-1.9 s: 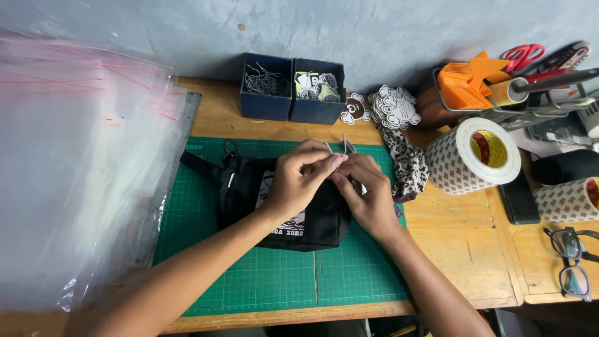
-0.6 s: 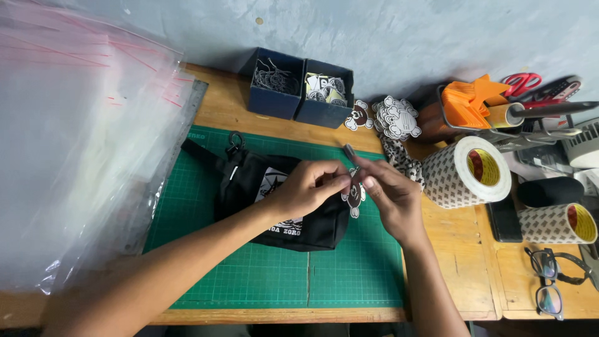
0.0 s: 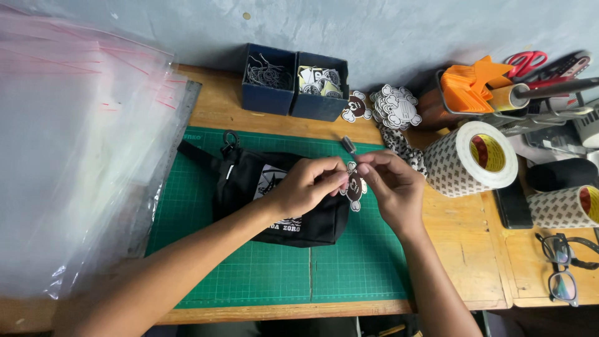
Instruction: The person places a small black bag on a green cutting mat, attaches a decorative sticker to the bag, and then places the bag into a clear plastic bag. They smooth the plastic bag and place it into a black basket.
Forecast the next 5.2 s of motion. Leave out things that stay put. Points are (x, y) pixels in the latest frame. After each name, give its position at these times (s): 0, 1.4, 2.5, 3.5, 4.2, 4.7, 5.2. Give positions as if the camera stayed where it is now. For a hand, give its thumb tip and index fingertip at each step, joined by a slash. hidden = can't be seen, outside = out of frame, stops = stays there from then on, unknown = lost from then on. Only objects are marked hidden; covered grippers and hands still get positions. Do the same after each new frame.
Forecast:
skull and crossbones tag: (354, 187) (350, 178) (354, 180) (355, 184) (353, 178) (354, 175) (362, 170)
left hand: (348, 175)/(345, 189) (347, 172)/(341, 182) (343, 168)/(356, 163) (344, 169)/(361, 168) (346, 166)/(351, 166) stops
right hand: (357, 167)/(359, 159) (343, 172)/(347, 174) (353, 171)/(348, 176) (354, 171)/(349, 177) (348, 172)/(347, 173) (354, 169)/(354, 170) (351, 173)/(355, 171)

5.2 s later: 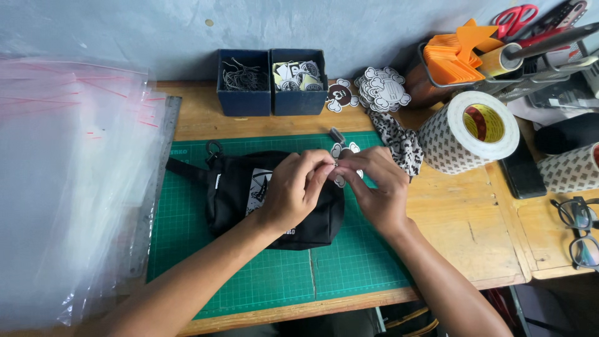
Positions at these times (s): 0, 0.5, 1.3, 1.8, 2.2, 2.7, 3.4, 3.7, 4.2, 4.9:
small black printed pouch: (274, 200) (274, 200) (274, 200) (274, 200) (274, 200) (271, 196) (258, 206) (263, 209) (272, 208) (265, 206)
skull and crossbones tag: (344, 162) (341, 164) (344, 171) (346, 172) (350, 169) (352, 178) (310, 196) (309, 194) (319, 188) (324, 194)
left hand: (330, 166)/(334, 162) (333, 165)/(335, 155) (336, 167)/(342, 159) (335, 169)/(337, 166) (328, 164)/(333, 162) (311, 173)/(314, 156) (246, 163)/(240, 162) (247, 162)/(241, 170) (256, 159)/(249, 164) (248, 170)/(238, 170)
right hand: (334, 167)/(337, 164) (345, 159)/(347, 159) (348, 155)/(345, 154) (363, 147)/(358, 148) (360, 150)/(353, 149) (359, 156)/(354, 152) (305, 192)/(307, 171) (300, 190)/(297, 176) (306, 182)/(312, 164) (315, 182)/(309, 174)

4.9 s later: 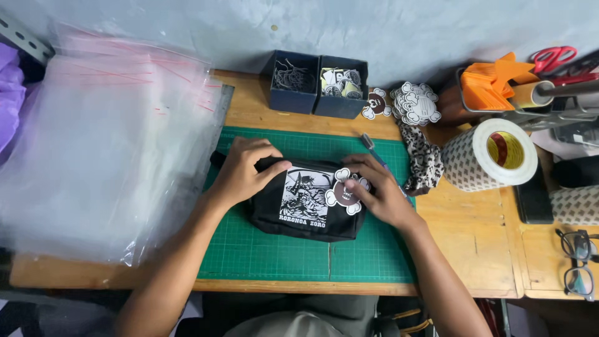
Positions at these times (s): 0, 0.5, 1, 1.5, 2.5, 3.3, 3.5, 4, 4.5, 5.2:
small black printed pouch: (303, 197) (304, 199) (301, 203) (300, 196) (281, 208) (301, 208) (301, 208) (301, 208) (299, 203) (293, 204)
skull and crossbones tag: (346, 192) (347, 192) (344, 195) (346, 186) (355, 169) stops
clear zip plastic bag: hidden hidden hidden hidden (156, 148) (228, 154) (227, 150) (215, 144) (180, 127) (198, 134)
left hand: (292, 163)/(282, 162) (287, 160)/(289, 165) (290, 172)/(285, 168) (285, 162)/(277, 159) (152, 136)/(157, 138) (262, 195)/(249, 178) (272, 174)/(256, 160) (274, 172)/(260, 160) (161, 135)/(168, 134) (232, 146)/(227, 139)
right hand: (348, 182)/(343, 174) (344, 179)/(335, 166) (339, 185)/(334, 169) (338, 185)/(340, 164) (262, 211)/(255, 196) (297, 155)/(295, 160) (284, 155)/(283, 158) (270, 152)/(276, 158) (263, 167)/(270, 142) (280, 168)/(284, 162)

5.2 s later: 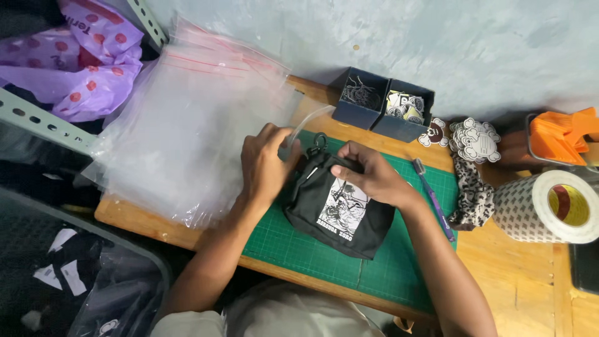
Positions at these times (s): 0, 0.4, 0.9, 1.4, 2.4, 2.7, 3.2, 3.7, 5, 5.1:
small black printed pouch: (341, 206) (335, 209) (344, 203) (354, 202) (349, 190) (342, 187) (330, 179) (333, 180) (328, 171) (323, 170)
skull and crossbones tag: (404, 188) (404, 188) (404, 188) (404, 188) (404, 188) (404, 188) (404, 180) (405, 172) (381, 176) (382, 183)
clear zip plastic bag: (271, 126) (282, 125) (279, 119) (293, 107) (296, 120) (288, 122) (280, 133) (289, 130) (310, 159) (312, 161)
left hand: (297, 143)/(294, 135) (309, 157)/(312, 146) (295, 137)/(297, 135) (311, 163)/(321, 157) (310, 180)/(335, 167) (315, 185)/(340, 174) (321, 188)/(331, 185) (317, 191)/(344, 174) (365, 194)/(383, 153) (369, 200)/(388, 158)
right hand: (334, 171)/(338, 167) (324, 173)/(325, 170) (334, 169)/(336, 166) (339, 166)/(340, 155) (349, 163)/(351, 153) (345, 168)/(348, 151) (353, 166)/(355, 136) (401, 189)/(397, 154) (367, 183)/(378, 172) (361, 184)/(372, 172)

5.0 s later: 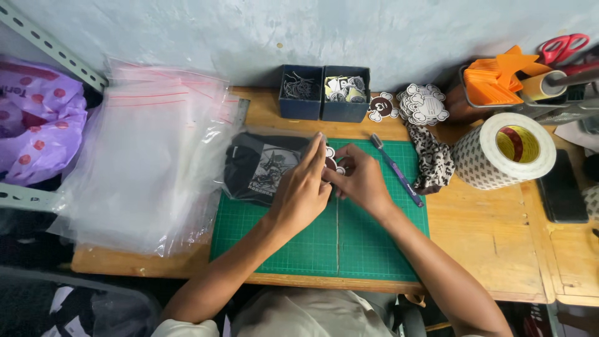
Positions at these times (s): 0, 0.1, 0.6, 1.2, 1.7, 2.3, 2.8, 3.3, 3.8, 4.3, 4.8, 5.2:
small black printed pouch: (276, 171) (273, 171) (272, 168) (270, 169) (269, 163) (271, 158) (273, 158) (273, 158) (272, 159) (274, 159) (277, 160) (273, 163)
skull and crossbones tag: (331, 163) (335, 169) (314, 168) (303, 166) (292, 155) (297, 148) (300, 148) (300, 148) (297, 146) (302, 149) stops
clear zip plastic bag: (257, 164) (260, 165) (274, 170) (281, 170) (277, 166) (281, 159) (281, 159) (281, 159) (280, 159) (284, 162) stops
small black-and-white sticker: hidden hidden hidden hidden hidden hidden hidden (353, 95) (363, 136) (323, 163) hidden hidden
left hand: (320, 184)/(324, 141) (325, 188)/(330, 144) (348, 204)/(357, 147) (304, 220)/(296, 138) (303, 210)/(293, 132) (307, 204)/(292, 132) (310, 202)/(297, 135) (311, 202)/(297, 136) (311, 195)/(294, 132) (315, 197)/(298, 135) (321, 210)/(314, 142) (321, 207)/(318, 146)
right hand: (322, 173)/(332, 159) (318, 174)/(328, 160) (339, 181)/(336, 178) (324, 171)/(326, 168) (359, 132)/(360, 126) (356, 93)/(354, 85) (356, 97)/(355, 93) (354, 90)/(354, 88) (371, 136)/(373, 129) (328, 166)/(333, 164) (363, 141)/(357, 157) (355, 136)/(356, 140)

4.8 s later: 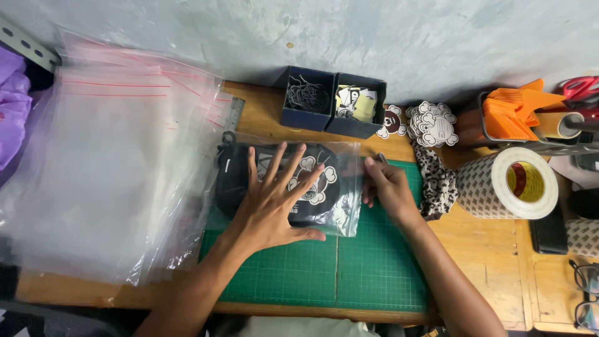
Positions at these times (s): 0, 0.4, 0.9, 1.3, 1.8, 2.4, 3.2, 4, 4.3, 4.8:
left hand: (325, 243)/(323, 167) (326, 240)/(327, 171) (325, 240)/(326, 172) (326, 239)/(327, 172) (326, 240)/(328, 172) (326, 239)/(328, 172) (326, 240)/(328, 174) (327, 239)/(329, 173) (330, 242)/(330, 175) (311, 224)/(302, 172)
right hand: (370, 161)/(360, 177) (363, 157)/(362, 160) (356, 148)/(352, 148) (356, 148)/(352, 150) (353, 161)/(353, 165) (348, 168)/(351, 172) (349, 189)/(352, 197) (348, 210)/(352, 218) (347, 219)/(351, 228) (288, 203)/(284, 156)

